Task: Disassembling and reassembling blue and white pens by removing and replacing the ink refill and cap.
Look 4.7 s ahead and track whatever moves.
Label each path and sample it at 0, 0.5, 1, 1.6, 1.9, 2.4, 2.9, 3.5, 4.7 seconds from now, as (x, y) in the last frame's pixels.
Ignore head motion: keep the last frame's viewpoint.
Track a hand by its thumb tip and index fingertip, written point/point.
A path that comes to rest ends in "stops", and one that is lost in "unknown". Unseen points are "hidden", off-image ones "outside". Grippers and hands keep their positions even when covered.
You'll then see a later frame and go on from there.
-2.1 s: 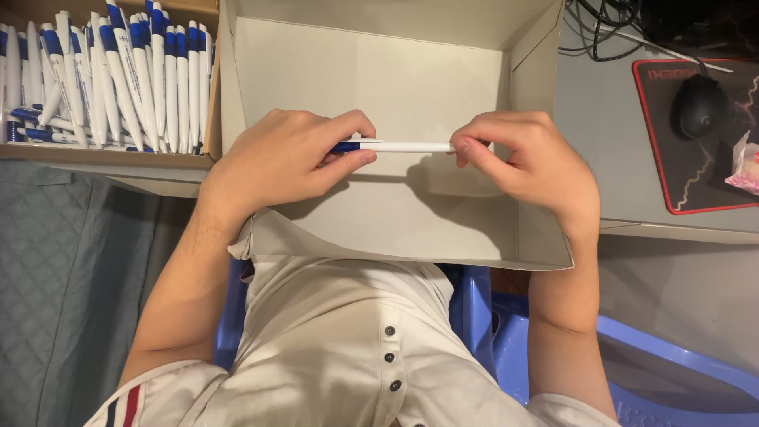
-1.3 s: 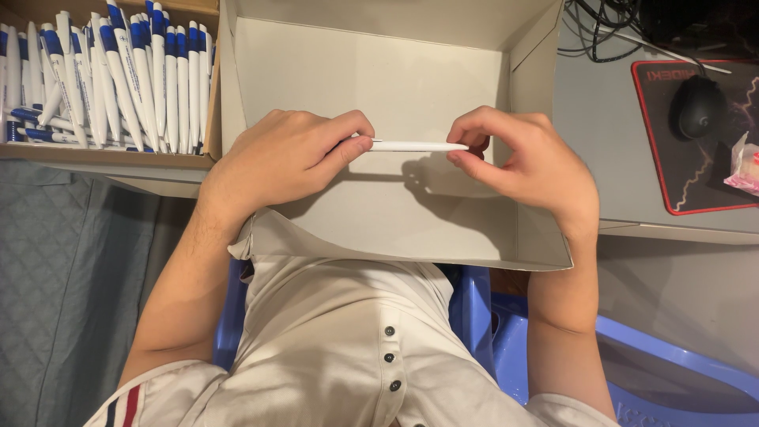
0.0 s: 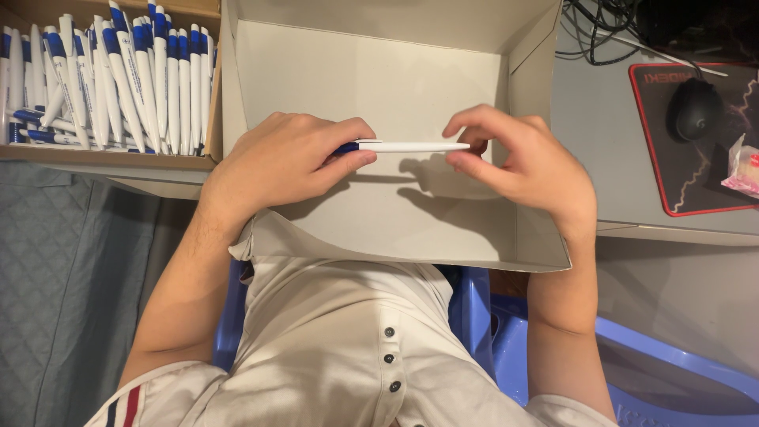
left hand: (365, 155)/(360, 158) (368, 154)/(356, 160) (369, 153)/(359, 158) (366, 160)/(367, 154) (363, 162)/(366, 150) (366, 160)/(364, 141) (365, 154)/(359, 152) stops
right hand: (457, 155)/(446, 139) (457, 159)/(452, 143) (457, 159)/(449, 148) (456, 156)/(447, 153) (456, 152)/(443, 153) (457, 145)/(447, 161) (453, 162)/(448, 145) (459, 157)/(452, 146) (449, 166)/(443, 155)

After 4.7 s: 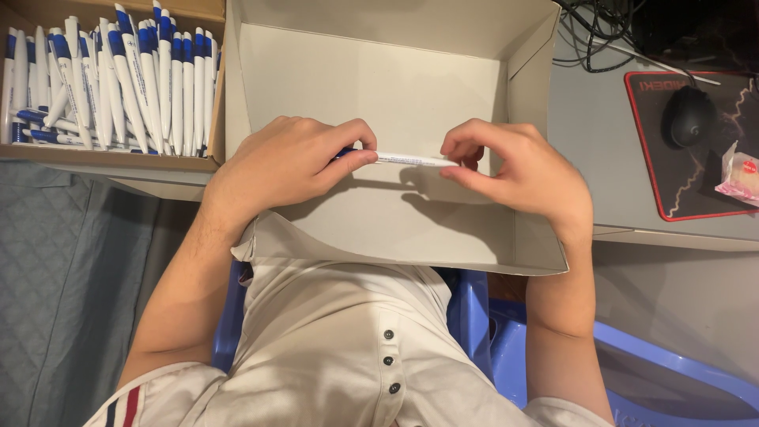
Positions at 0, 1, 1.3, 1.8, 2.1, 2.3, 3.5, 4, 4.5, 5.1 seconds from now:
left hand: (365, 158)/(360, 158) (369, 171)/(362, 160) (369, 175)/(365, 161) (369, 165)/(360, 160) (373, 171)/(363, 165) (371, 174)/(365, 162) unknown
right hand: (448, 170)/(442, 159) (455, 151)/(444, 161) (455, 146)/(455, 168) (450, 163)/(446, 165) (450, 160)/(446, 174) (451, 161)/(445, 175) (536, 286)/(507, 307) unknown

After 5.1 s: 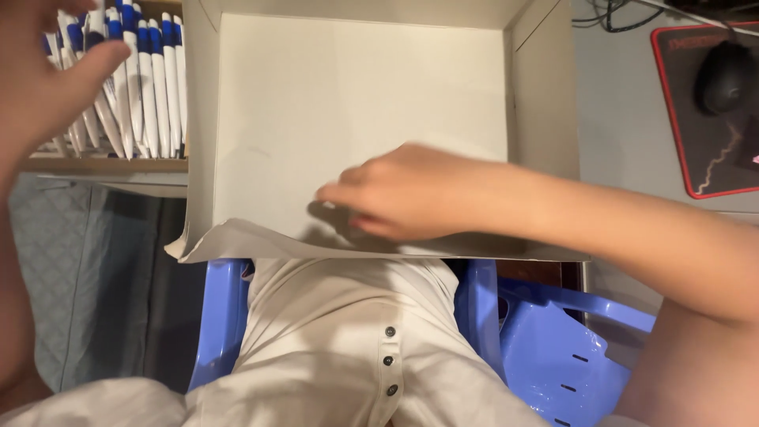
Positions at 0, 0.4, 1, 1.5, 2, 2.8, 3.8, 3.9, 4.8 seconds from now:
blue and white pen: hidden (102, 13) (102, 13) (102, 13) (103, 10) (103, 59) (85, 66) (89, 70) (22, 31)
left hand: (119, 42)/(90, 8) (131, 79)/(68, 28) (128, 81)/(69, 32) (130, 81)/(83, 40) (111, 60)/(99, 43) (116, 131)/(92, 100) (139, 150)/(117, 105) (145, 153)/(116, 105) outside/(27, 32)
right hand: (360, 218)/(325, 202) (346, 229)/(329, 238) (328, 240)/(322, 244) (327, 243)/(327, 244) (333, 195)/(326, 200) (508, 46)/(497, 60) (527, 97)/(476, 101) (526, 95)/(476, 102) (535, 82)/(481, 64)

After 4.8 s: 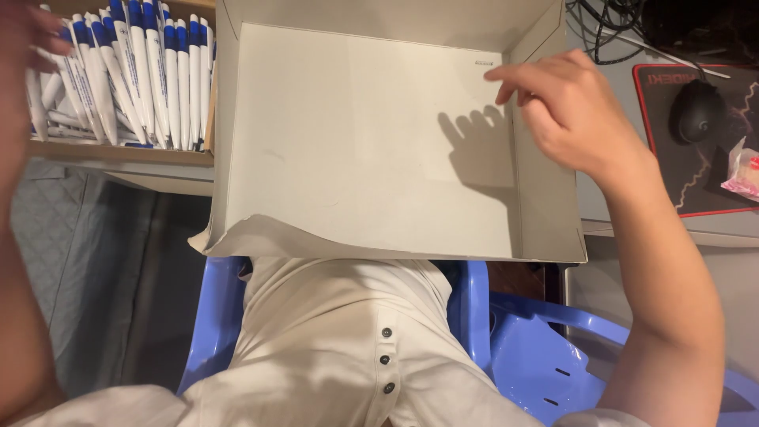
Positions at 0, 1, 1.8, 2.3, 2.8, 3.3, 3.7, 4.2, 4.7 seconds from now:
blue and white pen: (52, 19) (403, 119) (409, 126) (408, 128) (409, 130) stops
left hand: (12, 16)/(55, 20) (353, 131)/(365, 109) (354, 130)/(364, 124) (361, 142)/(368, 121) (358, 134)/(363, 135) (362, 138)/(364, 137) (361, 140)/(367, 141) (364, 143)/(371, 121) (360, 141)/(367, 130)
right hand: (540, 102)/(491, 83) (457, 125)/(443, 137) (447, 148)/(435, 144) (455, 125)/(449, 164) (460, 119)/(508, 155) (454, 125)/(495, 161) (453, 128)/(491, 162) (452, 130)/(486, 165) (477, 131)/(494, 169)

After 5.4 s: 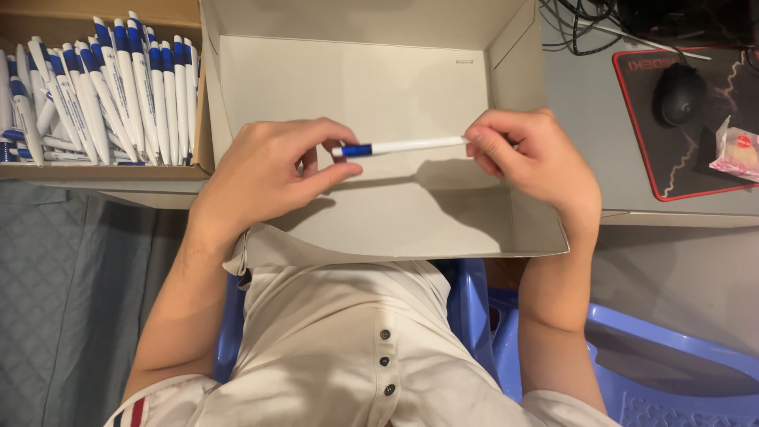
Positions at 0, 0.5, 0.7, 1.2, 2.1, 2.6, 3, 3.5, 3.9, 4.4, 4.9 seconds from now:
left hand: (356, 168)/(351, 149) (348, 151)/(352, 136) (348, 153)/(350, 140) (347, 149)/(345, 151) (347, 155)/(346, 145) (345, 149)/(347, 154) (341, 144)/(341, 166) (359, 177)/(355, 140) (351, 158)/(348, 151) (354, 164)/(354, 155) (350, 157)/(356, 151)
right hand: (470, 130)/(477, 161) (471, 130)/(477, 161) (470, 130)/(478, 163) (471, 131)/(475, 158) (473, 132)/(476, 157) (469, 141)/(473, 151) (465, 143)/(470, 146) (462, 144)/(472, 144) (467, 141)/(468, 158) (469, 134)/(477, 169) (465, 145)/(469, 152)

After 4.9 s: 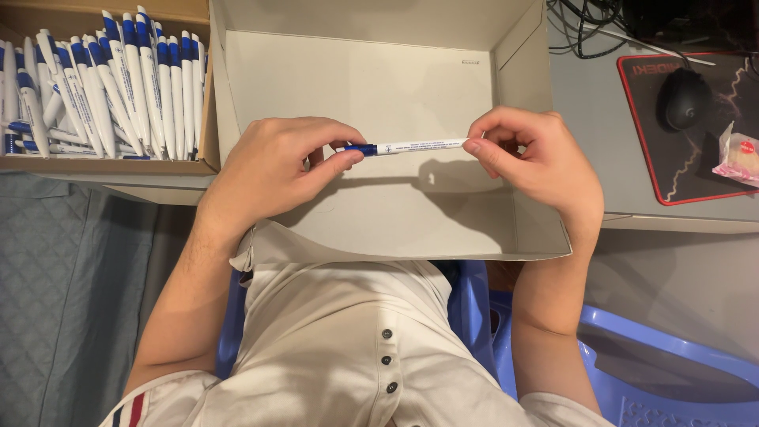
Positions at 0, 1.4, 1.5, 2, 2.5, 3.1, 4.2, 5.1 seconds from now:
left hand: (355, 155)/(361, 149) (355, 156)/(360, 151) (354, 153)/(360, 153) (348, 143)/(364, 136) stops
right hand: (470, 145)/(474, 152) (470, 143)/(475, 151) (468, 143)/(476, 148) (478, 132)/(468, 148) (480, 127)/(475, 152) (480, 132)/(472, 135) (474, 141)/(468, 137) (478, 140)/(459, 135)

